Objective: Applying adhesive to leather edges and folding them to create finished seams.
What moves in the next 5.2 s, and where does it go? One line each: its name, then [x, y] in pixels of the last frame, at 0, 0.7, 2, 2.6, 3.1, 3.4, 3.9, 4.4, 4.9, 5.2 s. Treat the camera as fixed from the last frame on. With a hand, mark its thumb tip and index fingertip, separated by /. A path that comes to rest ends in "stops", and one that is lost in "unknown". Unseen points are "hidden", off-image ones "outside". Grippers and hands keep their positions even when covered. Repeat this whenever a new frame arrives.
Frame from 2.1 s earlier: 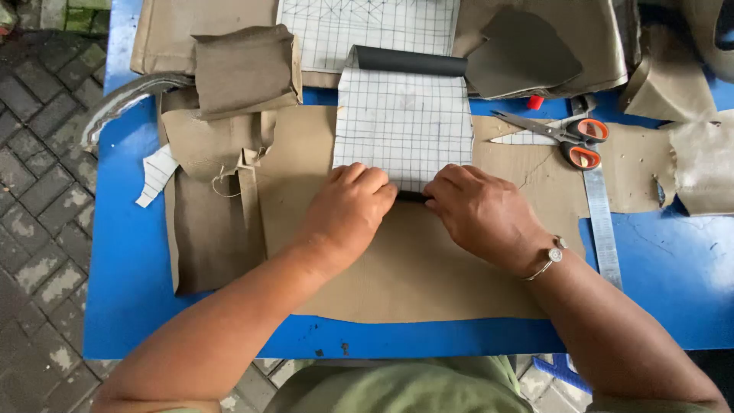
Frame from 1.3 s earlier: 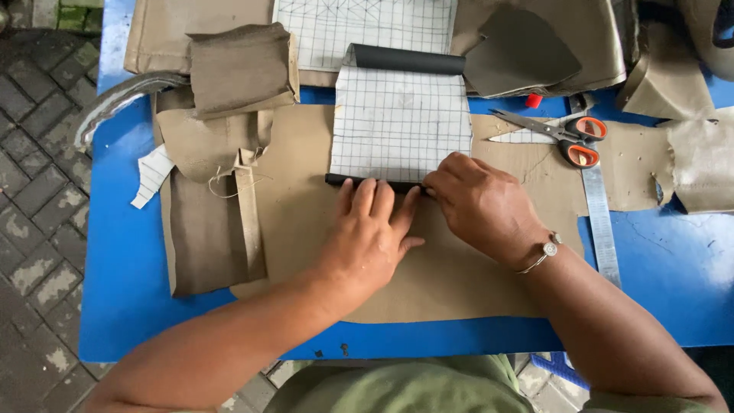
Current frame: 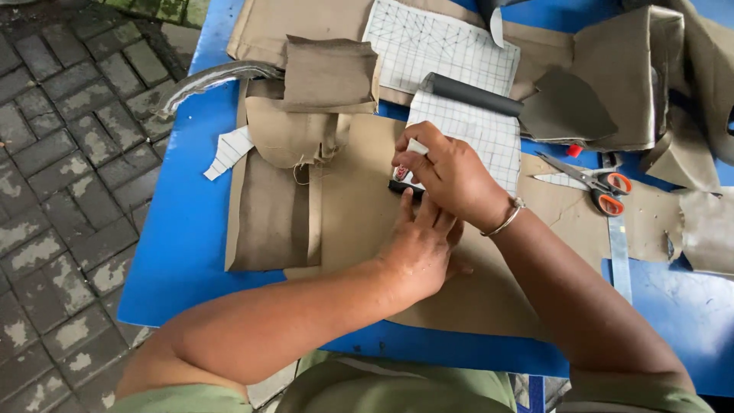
black leather sheet with white grid backing: [473, 138] [460, 145] [464, 146] [468, 143] [468, 140] [472, 140] [465, 139] [454, 138] [468, 126] [457, 133]
small white glue tube: [408, 161] [502, 187] [543, 188] hidden hidden hidden [530, 188] [477, 172] [417, 154] [471, 165]
left hand: [459, 262]/[459, 217] [469, 269]/[464, 209] [465, 268]/[466, 208] [438, 204]/[440, 203] [438, 190]/[443, 189] [450, 201]/[452, 195] [466, 246]/[467, 198] [464, 246]/[458, 195] [453, 247]/[445, 213] [451, 246]/[450, 197]
right hand: [399, 154]/[397, 145] [488, 186]/[491, 174] [523, 191]/[529, 182] [491, 216]/[493, 206] [495, 204]/[494, 202] [495, 201]/[495, 197] [522, 197]/[529, 164] [481, 170]/[483, 161] [408, 143]/[404, 144] [457, 163]/[453, 160]

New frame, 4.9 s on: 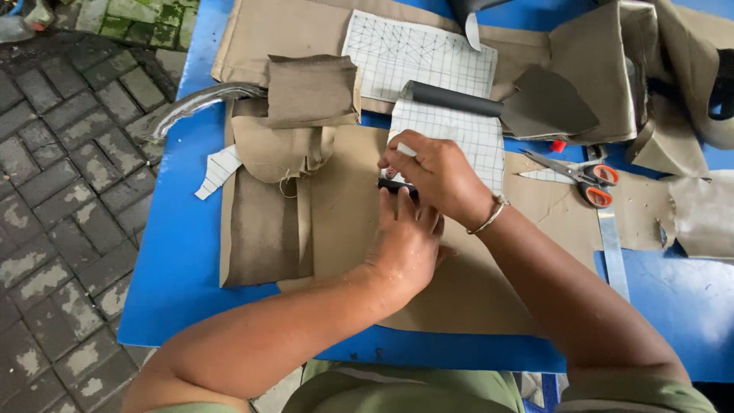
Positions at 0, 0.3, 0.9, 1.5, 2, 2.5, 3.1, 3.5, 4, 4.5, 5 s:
black leather sheet with white grid backing: [450, 130] [439, 138] [442, 144] [444, 133] [447, 134] [442, 145] [446, 137] [446, 135] [447, 146] stops
small white glue tube: [398, 161] [452, 168] [494, 176] [430, 164] [409, 162] [487, 176] [429, 167] [412, 165] [512, 179] hidden hidden
left hand: [444, 249]/[434, 216] [442, 249]/[437, 201] [453, 254]/[435, 202] [448, 257]/[435, 209] [448, 254]/[433, 213] [452, 257]/[433, 204] [447, 253]/[429, 208] [438, 255]/[428, 214] [443, 245]/[436, 200] [423, 205]/[434, 196] [412, 197]/[433, 190]
right hand: [388, 151]/[385, 152] [437, 167]/[434, 164] [476, 179]/[477, 169] [416, 166]/[415, 158] [395, 165]/[393, 158] [469, 179]/[473, 168] [418, 171]/[417, 164] [401, 169]/[401, 160] [496, 180]/[505, 176] [481, 211]/[483, 199] [481, 205]/[483, 198]

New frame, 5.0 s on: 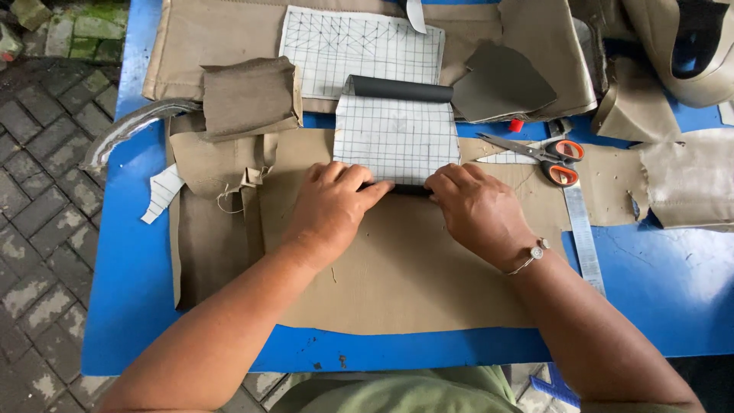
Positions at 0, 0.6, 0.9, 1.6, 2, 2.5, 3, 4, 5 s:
black leather sheet with white grid backing: [397, 135] [398, 147] [397, 145] [397, 145] [400, 149] [400, 154] [402, 158] [399, 158] [420, 148]
small white glue tube: hidden hidden hidden hidden hidden hidden hidden [463, 169] [360, 166]
left hand: [363, 196]/[383, 187] [367, 203]/[384, 194] [367, 199]/[382, 189] [392, 217]/[396, 190] [397, 225]/[396, 192] [399, 235]/[395, 194] [407, 244]/[402, 199] [426, 263]/[407, 198] [419, 246]/[404, 209]
right hand: [436, 197]/[438, 190] [440, 202]/[437, 203] [438, 197]/[437, 196] [440, 195]/[438, 192] [443, 198]/[441, 200] [443, 194]/[440, 198] [449, 201]/[445, 195] [446, 171]/[441, 163] [348, 184]/[343, 168]

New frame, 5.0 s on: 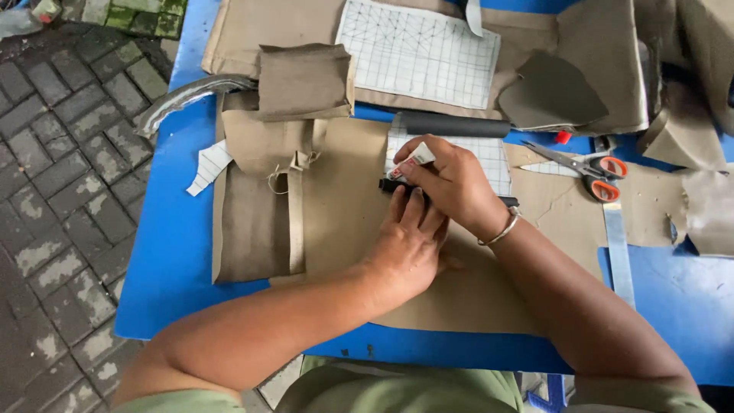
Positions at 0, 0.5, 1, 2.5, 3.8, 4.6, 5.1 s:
black leather sheet with white grid backing: [470, 149] [434, 155] [448, 157] [452, 156] [447, 163] stops
small white glue tube: [413, 161] [453, 170] [497, 174] [510, 162] [485, 204] [499, 185] [497, 176]
left hand: [458, 246]/[446, 208] [459, 265]/[447, 203] [461, 260]/[451, 196] [446, 251]/[453, 194] [423, 199]/[430, 194] [461, 252]/[450, 196] [458, 252]/[451, 196]
right hand: [398, 177]/[395, 161] [443, 178]/[441, 169] [485, 182]/[492, 171] [506, 171]/[513, 161] [490, 207]/[489, 203] [489, 185]/[492, 174] [478, 180]/[476, 174]

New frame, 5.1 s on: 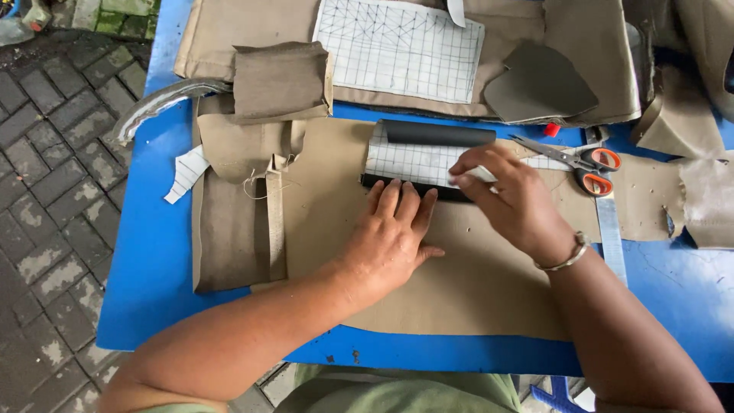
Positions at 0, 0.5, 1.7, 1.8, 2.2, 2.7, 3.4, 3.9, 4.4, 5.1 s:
black leather sheet with white grid backing: [427, 162] [426, 160] [424, 151] [424, 147] [395, 155] [413, 161] [429, 160] stops
small white glue tube: [477, 174] [466, 172] [427, 172] [422, 170] [395, 159] [438, 166] [467, 167] [479, 165] [460, 167] [486, 146]
left hand: [442, 253]/[432, 196] [440, 257]/[433, 197] [440, 259]/[428, 206] [437, 257]/[429, 201] [433, 256]/[423, 208] [432, 253]/[431, 198] stops
right hand: [457, 179]/[455, 172] [449, 174]/[449, 163] [422, 181]/[409, 165] [415, 179]/[401, 163] [385, 169]/[376, 157] [431, 179]/[426, 160] [452, 180]/[472, 178] [471, 178]/[488, 175] [458, 180]/[461, 169] [476, 165]/[482, 160]

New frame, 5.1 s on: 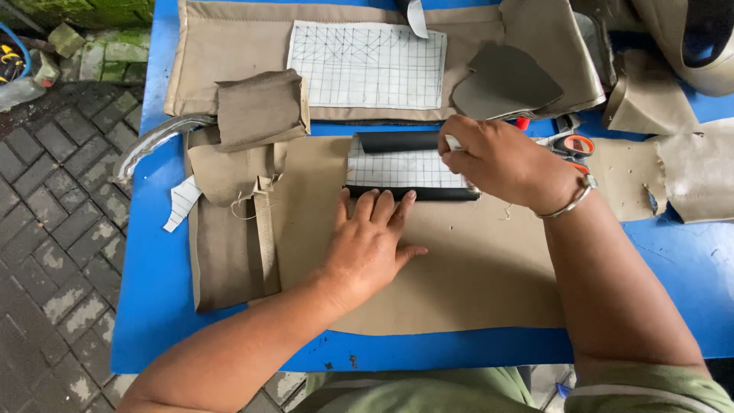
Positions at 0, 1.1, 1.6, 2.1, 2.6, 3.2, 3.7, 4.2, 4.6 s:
black leather sheet with white grid backing: [409, 165] [406, 161] [403, 161] [387, 162] [402, 161] [384, 158] [385, 159] [400, 160] [400, 160]
small white glue tube: [453, 145] hidden hidden hidden [431, 147] [405, 151] [405, 154] [432, 150] [425, 158]
left hand: [421, 253]/[410, 198] [420, 243]/[401, 182] [430, 249]/[407, 187] stops
right hand: [446, 164]/[452, 158] [435, 181]/[446, 182] [430, 178]/[441, 157] [396, 165]/[395, 160] [414, 159]/[415, 147] [394, 166]/[391, 154] [394, 162]/[390, 156] [421, 161]/[426, 149] [419, 171]/[419, 158]

